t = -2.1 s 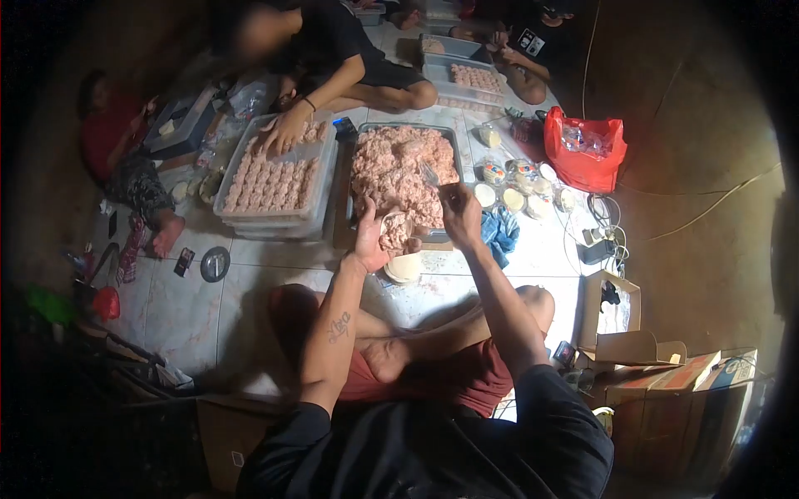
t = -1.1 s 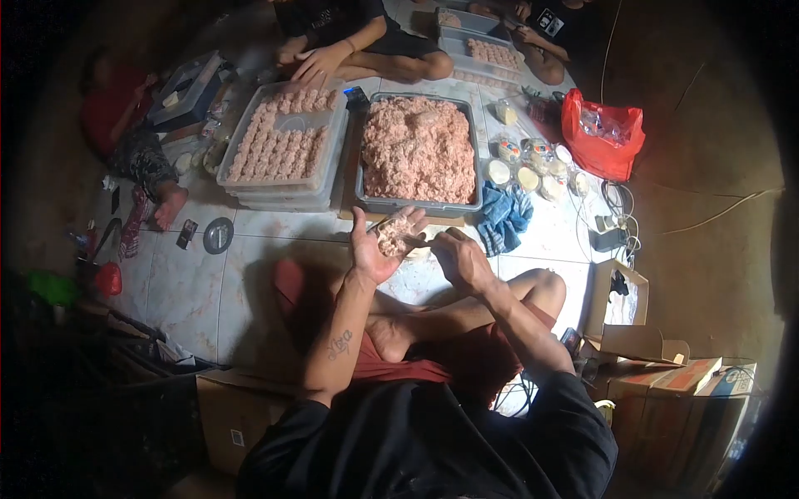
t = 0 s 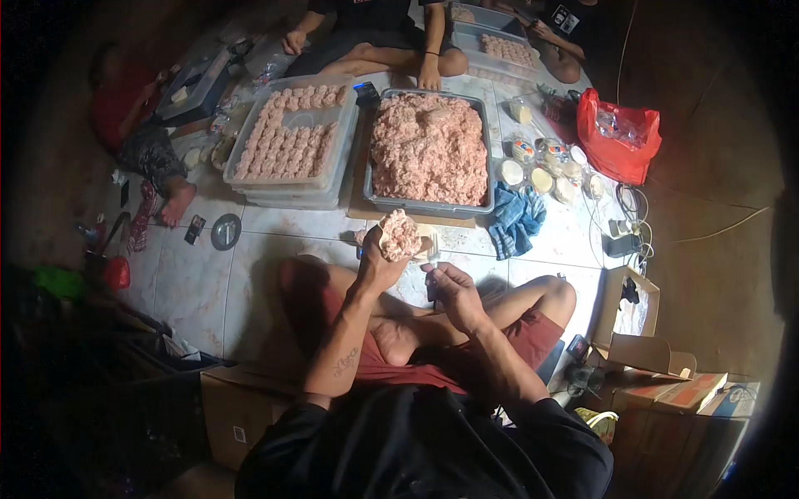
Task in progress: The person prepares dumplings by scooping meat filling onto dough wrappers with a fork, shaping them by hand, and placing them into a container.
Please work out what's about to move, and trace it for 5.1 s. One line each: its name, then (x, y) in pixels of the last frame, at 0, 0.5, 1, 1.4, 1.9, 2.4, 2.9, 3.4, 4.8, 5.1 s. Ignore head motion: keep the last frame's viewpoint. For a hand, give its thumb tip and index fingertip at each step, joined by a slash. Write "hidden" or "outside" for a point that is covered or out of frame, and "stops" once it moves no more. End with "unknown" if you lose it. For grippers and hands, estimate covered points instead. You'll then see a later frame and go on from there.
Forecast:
metal fork: (432, 264) (430, 266) (434, 274) (424, 273) (433, 274) (437, 261) (438, 222) (445, 230) (455, 183) (452, 201)
meat dumpling: (398, 236) (395, 237) (391, 240) (400, 245) (401, 253) (392, 240) (396, 243) (397, 241) (407, 262) (397, 254)
left hand: (424, 247)/(413, 232) (429, 251)/(406, 238) (424, 257)/(398, 222) (431, 266)/(415, 238) (425, 275)/(409, 242) (429, 263)/(404, 231) (425, 251)/(401, 232) (422, 256)/(409, 237) (433, 294)/(427, 261) (426, 274)/(410, 259)
right hand: (437, 267)/(427, 271) (433, 282)/(421, 280) (438, 290)/(426, 289) (426, 286)/(415, 284) (438, 293)/(425, 289) (452, 275)/(446, 264) (453, 241)/(455, 237) (463, 243)/(455, 234) (468, 198)/(466, 193) (469, 210)/(463, 207)

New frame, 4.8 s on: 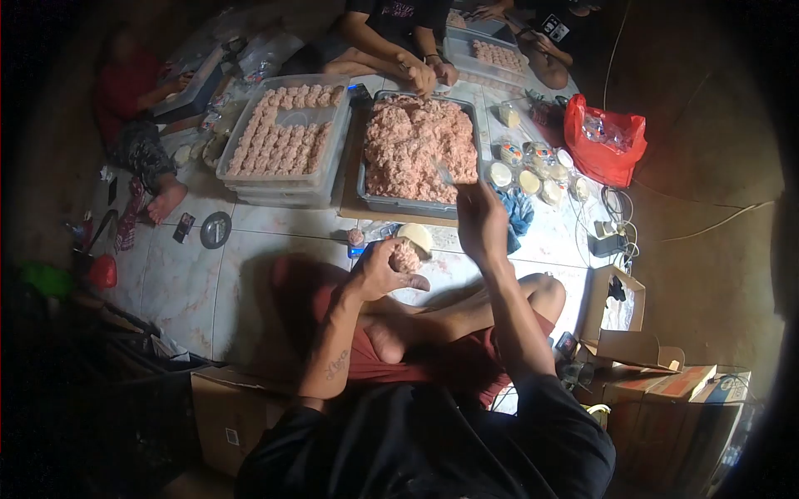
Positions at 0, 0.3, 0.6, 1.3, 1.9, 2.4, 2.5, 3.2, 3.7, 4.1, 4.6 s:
metal fork: (451, 181) (447, 199) (429, 238) (423, 246) (435, 211) (452, 179) (452, 179) hidden hidden hidden hidden
meat dumpling: (404, 257) (394, 250) (401, 248) (398, 240) (371, 223) (295, 207) (295, 210) (259, 214) (254, 215) (234, 200) (261, 116)
meat dumpling: (356, 236) (356, 236) (356, 236) (356, 236) (356, 236) (356, 236) (356, 236) (277, 106) (275, 120) stops
left hand: (430, 288)/(424, 256) (423, 269)/(407, 254) (424, 261)/(414, 239) (420, 240)/(400, 237) (400, 230)/(385, 220) (280, 191)/(302, 200) (277, 194)/(300, 202) (239, 219)/(255, 207) (234, 220)/(252, 206) (223, 219)/(226, 200) (231, 220)/(232, 215)
right hand: (463, 195)/(462, 190) (464, 207)/(458, 204) (461, 251)/(455, 244) (444, 264)/(441, 257) (446, 221)/(444, 213) (410, 188)/(405, 175) (364, 233)/(354, 214) (278, 105)/(273, 97) (275, 114)/(275, 106) (267, 183)/(253, 177) (260, 118)/(258, 112)

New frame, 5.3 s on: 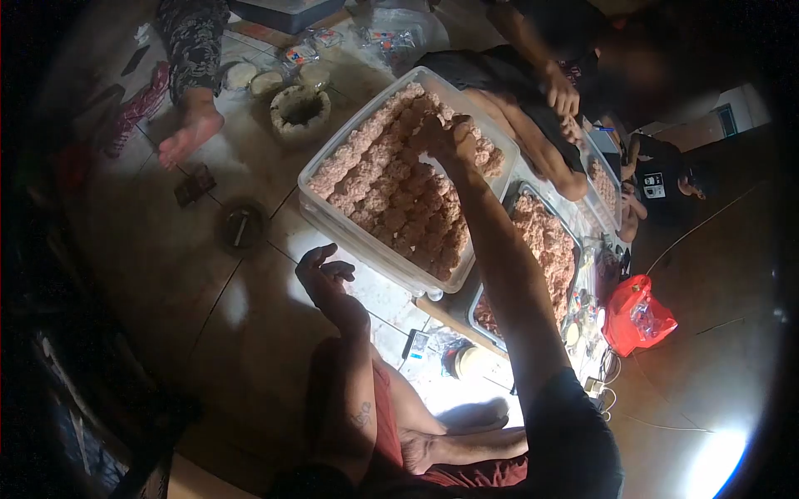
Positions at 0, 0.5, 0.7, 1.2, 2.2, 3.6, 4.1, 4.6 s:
metal fork: hidden hidden hidden (558, 353) (569, 325) (564, 347) (557, 397) (540, 420)
meat dumpling in round wrapper: hidden hidden hidden hidden hidden (480, 382) (562, 401) (506, 398)
left hand: (316, 265)/(321, 251) (309, 263)/(318, 247) (334, 251)/(332, 252) (461, 351)/(454, 343) (488, 383)/(483, 372) (490, 376)/(489, 367) (539, 386)/(569, 377) (493, 370)/(529, 372)
right hand: (422, 130)/(430, 125) (496, 174)/(497, 171) (568, 299)/(561, 303) (566, 365)/(569, 362) (576, 335)/(576, 335) (578, 359)/(577, 359) (552, 414)/(561, 406) (548, 437)/(549, 432)

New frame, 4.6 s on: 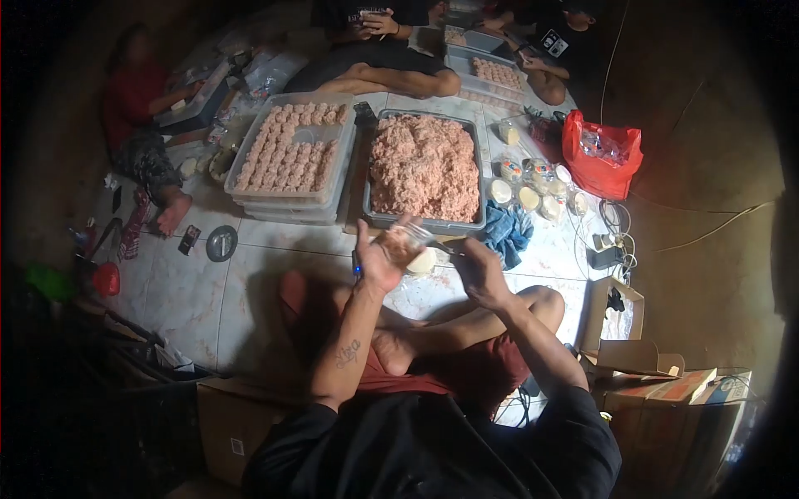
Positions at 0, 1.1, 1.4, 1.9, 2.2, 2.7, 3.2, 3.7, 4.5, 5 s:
metal fork: (438, 246) (449, 227) (439, 244) (444, 218) (424, 239) (424, 263) (443, 262) (440, 231) (428, 273) (441, 268)
meat dumpling in round wrapper: (401, 243) (403, 259) (404, 263) (395, 274) (388, 251) (405, 268) (400, 269) (404, 263) (390, 250) (391, 249)
left hand: (357, 219)/(410, 215) (364, 233)/(416, 236) (365, 235)/(418, 240) (363, 249)/(401, 249) (343, 241)/(389, 229) (361, 237)/(416, 246) (376, 228)/(413, 243) (419, 271)/(420, 255) (421, 264)/(404, 249) (418, 264)/(408, 246)
right hand: (459, 258)/(452, 251) (468, 230)/(460, 226) (452, 255)/(437, 248) (455, 225)/(447, 218) (438, 248)/(430, 242) (450, 278)/(430, 266) (445, 273)/(448, 270) (442, 248)/(440, 249) (432, 293)/(421, 292) (447, 283)/(437, 286)

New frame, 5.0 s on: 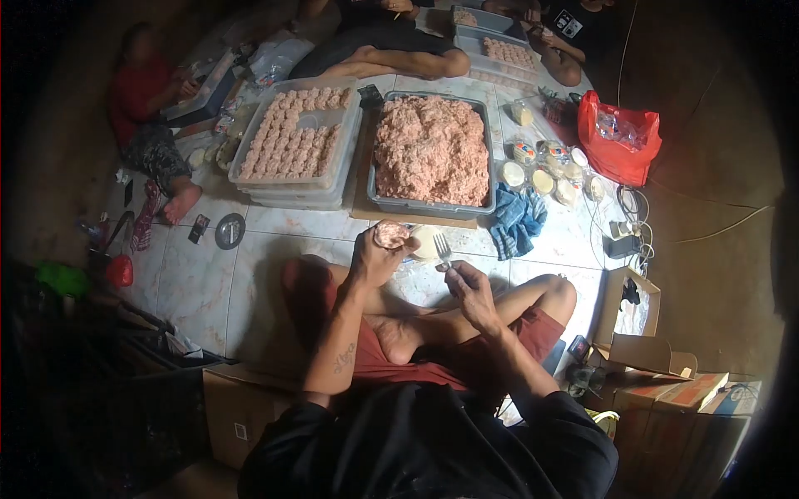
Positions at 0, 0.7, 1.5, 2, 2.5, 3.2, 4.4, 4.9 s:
metal fork: (444, 254) (447, 258) (435, 269) (427, 259) (440, 195) (427, 244) (426, 248) (423, 251)
meat dumpling in round wrapper: (391, 235) (404, 241) (418, 254) (409, 243) (391, 252) (400, 241) stops
left hand: (418, 251)/(409, 231) (427, 260)/(408, 237) (445, 266)/(429, 256) (441, 260)/(417, 246) (413, 268)/(398, 256) (425, 252)/(409, 247) (424, 237)/(417, 230) (427, 248)/(414, 239)
right hand: (450, 271)/(440, 273) (454, 275)/(448, 271) (436, 280)/(429, 275) (437, 272)/(433, 263) (448, 205)/(446, 204) (456, 250)/(455, 250) (453, 254)/(455, 256) (447, 265)/(449, 265)

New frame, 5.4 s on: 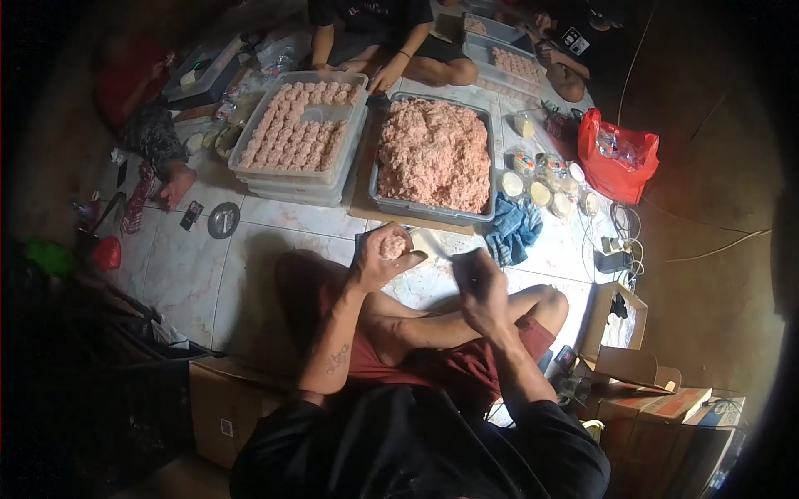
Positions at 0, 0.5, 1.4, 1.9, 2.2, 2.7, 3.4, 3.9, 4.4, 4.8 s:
metal fork: (438, 247) (420, 253) (480, 231) (483, 232) (482, 233) (481, 232) (458, 195) (476, 212) (476, 212) hidden
meat dumpling in round wrapper: (393, 246) (403, 246) (365, 239) (363, 240) (363, 240) (363, 240) (363, 240) (363, 240) (366, 239) (314, 134)
left hand: (419, 262)/(408, 248) (429, 253)/(415, 234) (375, 249)/(367, 230) (345, 213)/(333, 216) (349, 213)/(336, 217) (349, 214)/(338, 218) (333, 203)/(330, 214) (316, 210)/(324, 215) (303, 206)/(308, 210) (287, 210)/(290, 210)
right hand: (459, 270)/(461, 271) (442, 270)/(446, 272) (486, 240)/(490, 242) (488, 242)/(492, 243) (488, 243)/(491, 244) (487, 242)/(489, 243) (457, 197)/(460, 199) (398, 233)/(405, 230) (356, 251)/(358, 238) (307, 135)/(314, 123)

